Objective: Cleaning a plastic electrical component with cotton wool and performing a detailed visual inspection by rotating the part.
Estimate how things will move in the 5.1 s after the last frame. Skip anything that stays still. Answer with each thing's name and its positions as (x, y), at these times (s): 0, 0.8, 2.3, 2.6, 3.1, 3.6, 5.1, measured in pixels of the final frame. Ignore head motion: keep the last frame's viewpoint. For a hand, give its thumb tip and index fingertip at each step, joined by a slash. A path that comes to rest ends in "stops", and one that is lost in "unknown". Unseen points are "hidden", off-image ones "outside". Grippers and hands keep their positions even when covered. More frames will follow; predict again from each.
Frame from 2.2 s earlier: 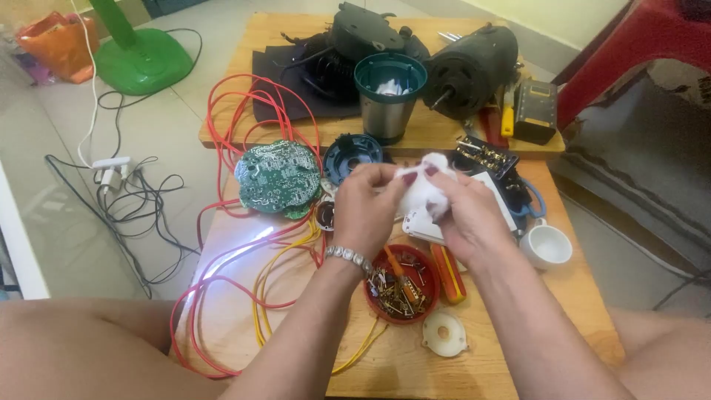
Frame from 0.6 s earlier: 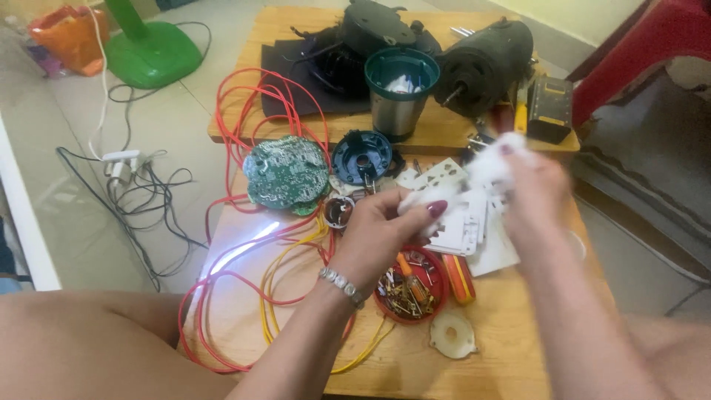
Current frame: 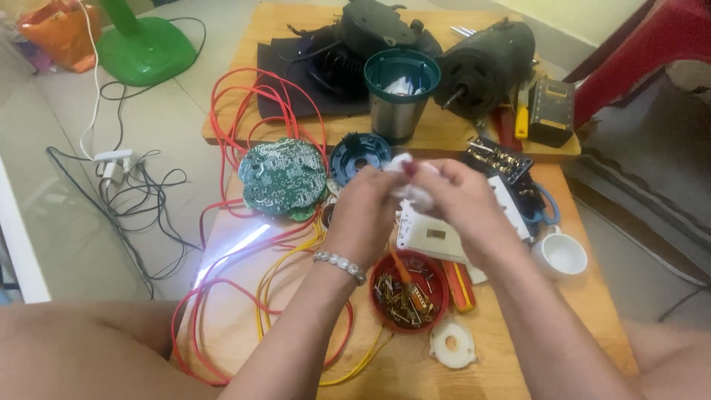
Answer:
large wad of white cotton wool: (416, 187) (400, 106) hidden hidden hidden hidden hidden
small tuft of white cotton wool: (398, 169) (384, 154) (464, 258) (500, 278) (502, 285) (496, 322) (439, 289)
cream plastic disc with centre hole: (452, 344) (452, 344) (452, 344) (452, 344) (452, 344) (462, 346) (378, 223)
left hand: (391, 192)/(408, 176) (376, 162)/(372, 158) (417, 271)/(424, 257) (388, 289)/(379, 263) (391, 283)/(380, 256) (390, 282)/(388, 259) (378, 223)/(358, 208)
right hand: (401, 161)/(408, 175) (410, 97)/(412, 92) (471, 264)/(467, 246) (506, 276)/(502, 263) (516, 287)/(500, 268) (476, 336)/(481, 323) (417, 294)/(430, 285)

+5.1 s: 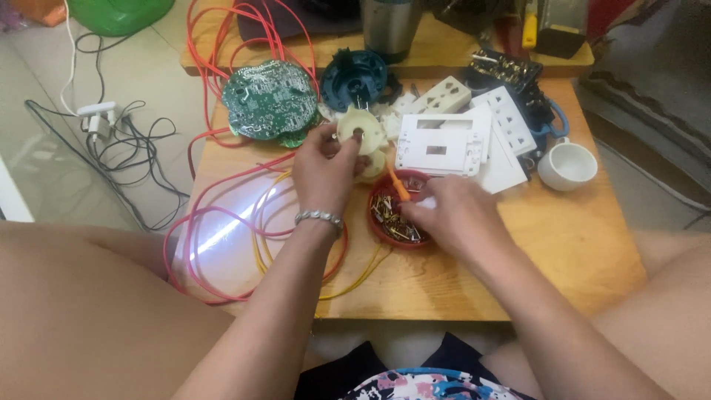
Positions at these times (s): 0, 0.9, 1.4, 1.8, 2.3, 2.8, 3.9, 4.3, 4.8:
small tuft of white cotton wool: (428, 202) (431, 194) (434, 189) (447, 186) (476, 181) (532, 163) (553, 159) (549, 160) (525, 165)
white switch mounting plate with small rectangular hole: (437, 149) (437, 149) (437, 149) (437, 149) (431, 146) (485, 125) (587, 116) (609, 119) (574, 129)
cream plastic disc with centre hole: (359, 131) (364, 146) (369, 150) (363, 144) stops
orange tester screwdriver: (400, 188) (403, 174) (408, 172) (415, 191) (415, 191) (412, 173) (487, 199) (509, 232) (509, 232)
left hand: (360, 139)/(340, 130) (354, 152)/(358, 137) (364, 171)/(365, 143) (391, 206)/(391, 182) (382, 200)/(390, 182) (428, 209)/(421, 183) (466, 252)/(476, 233) (478, 257)/(478, 242) (389, 177)/(396, 160)
right hand: (405, 207)/(419, 202) (406, 195)/(418, 198) (406, 188)/(421, 195) (426, 181)/(433, 183) (468, 167)/(476, 176) (541, 138)/(535, 153) (574, 136)/(562, 146) (572, 136)/(561, 144) (538, 138)/(531, 156)

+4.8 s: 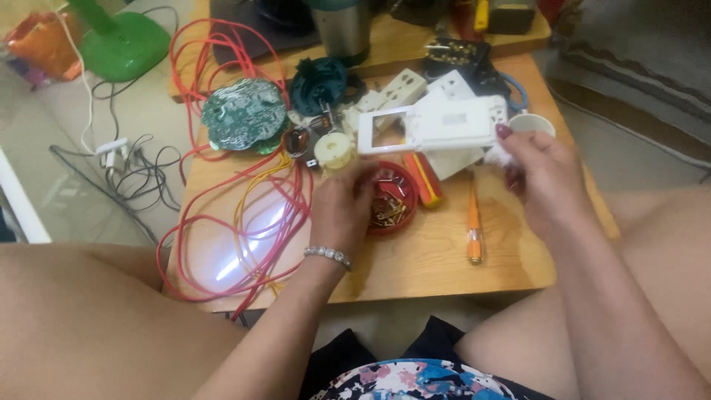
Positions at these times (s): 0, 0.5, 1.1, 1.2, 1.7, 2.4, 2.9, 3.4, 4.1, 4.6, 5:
small tuft of white cotton wool: (498, 157) (452, 201) (397, 172) (373, 184) (398, 170) (392, 174) (399, 173) (361, 189) (403, 162) (380, 167) (397, 155)
white switch mounting plate with small rectangular hole: (455, 121) (392, 185) (390, 191) (377, 198) (387, 196) (385, 195) (388, 195) (359, 204) (380, 191) (370, 195) (376, 189)
left hand: (371, 181)/(377, 165) (391, 221)/(365, 171) (395, 226)/(375, 183) (396, 225)/(376, 184) (394, 229)/(375, 187) (394, 229)/(374, 188) (392, 232)/(373, 189) (389, 219)/(366, 187) (381, 224)/(355, 169) (374, 217)/(373, 172) (371, 217)/(362, 162)
right hand: (506, 130)/(503, 147) (445, 184)/(444, 193) (407, 171)/(402, 164) (380, 188)/(383, 182) (406, 168)/(410, 170) (401, 175)/(404, 176) (407, 176)/(407, 176) (370, 195)/(370, 191) (411, 164)/(409, 159) (385, 171)/(389, 168) (407, 157)/(404, 150)

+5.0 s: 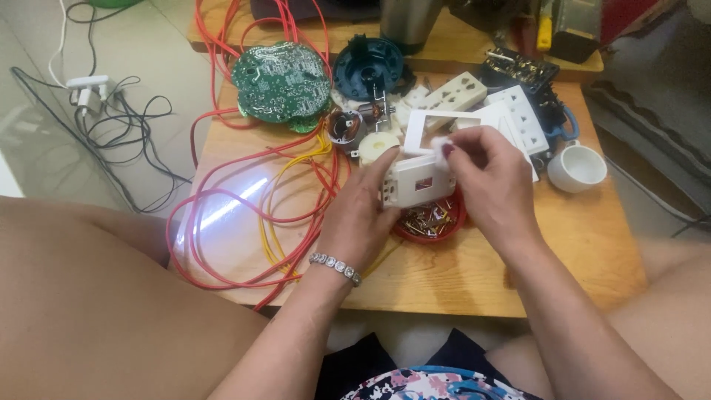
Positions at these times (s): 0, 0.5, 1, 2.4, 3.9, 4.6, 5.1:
small tuft of white cotton wool: (440, 146) (418, 163) (431, 156) (445, 158) (419, 155) (407, 181) (399, 199)
right hand: (452, 150)/(447, 141) (430, 169)/(420, 158) (442, 161)/(440, 155) (454, 163)/(450, 159) (419, 161)/(420, 157) (404, 188)/(400, 181) (402, 201)/(402, 194)

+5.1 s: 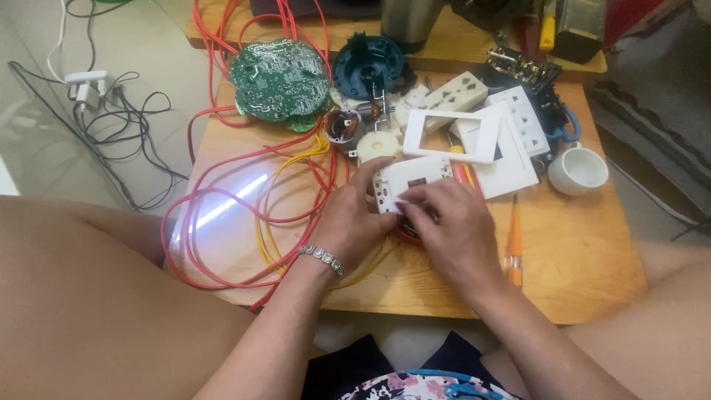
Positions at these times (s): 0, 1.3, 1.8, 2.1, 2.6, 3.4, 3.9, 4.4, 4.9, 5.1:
small tuft of white cotton wool: (398, 203) (440, 195) (418, 200) (445, 184) (450, 173) hidden hidden hidden hidden hidden
white switch mounting plate with small rectangular hole: (414, 181) (412, 180) (413, 176) (411, 175) (414, 179) (419, 182) (417, 180) (408, 177) (406, 173) (396, 178)
left hand: (389, 224)/(389, 161) (400, 219)/(386, 164) (400, 216)/(383, 162) (402, 215)/(383, 162) (402, 219)/(385, 162) (400, 221)/(392, 163) (397, 219)/(385, 158) (400, 216)/(384, 164) (405, 212)/(388, 167) (407, 213)/(390, 168)
right hand: (401, 205)/(401, 198) (444, 193)/(452, 193) (416, 201)/(420, 200) (446, 184)/(445, 178) (452, 175)/(451, 169) (451, 168)/(446, 166) (442, 169)/(440, 165) (394, 190)/(401, 189) (403, 190)/(410, 187) (400, 188)/(410, 183)

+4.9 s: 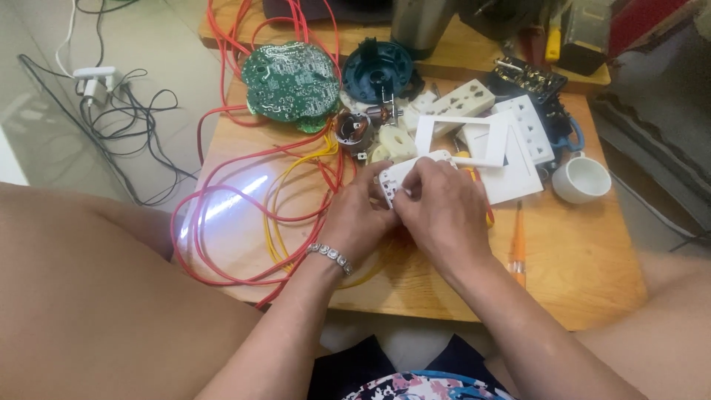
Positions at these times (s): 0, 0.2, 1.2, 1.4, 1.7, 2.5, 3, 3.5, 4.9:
small tuft of white cotton wool: hidden hidden hidden (409, 202) (426, 205) (438, 172) (423, 181) (439, 170) (424, 186)
white switch mounting plate with small rectangular hole: (405, 174) (396, 180) (395, 184) (413, 178) (419, 181) (414, 168) (403, 162) (409, 161) (388, 161)
left hand: (404, 213)/(388, 168) (407, 214)/(390, 169) (409, 217)/(390, 171) (404, 219)/(390, 170) (396, 195)/(386, 177) (417, 215)/(403, 179) (396, 174)/(406, 180) (401, 181)/(405, 185) (422, 198)/(405, 169)
right hand: (402, 191)/(409, 188) (400, 190)/(410, 185) (399, 188)/(408, 185) (410, 207)/(416, 196) (430, 207)/(432, 201) (446, 180)/(439, 169) (435, 189)/(429, 178) (446, 177)/(442, 176) (430, 192)/(430, 195)

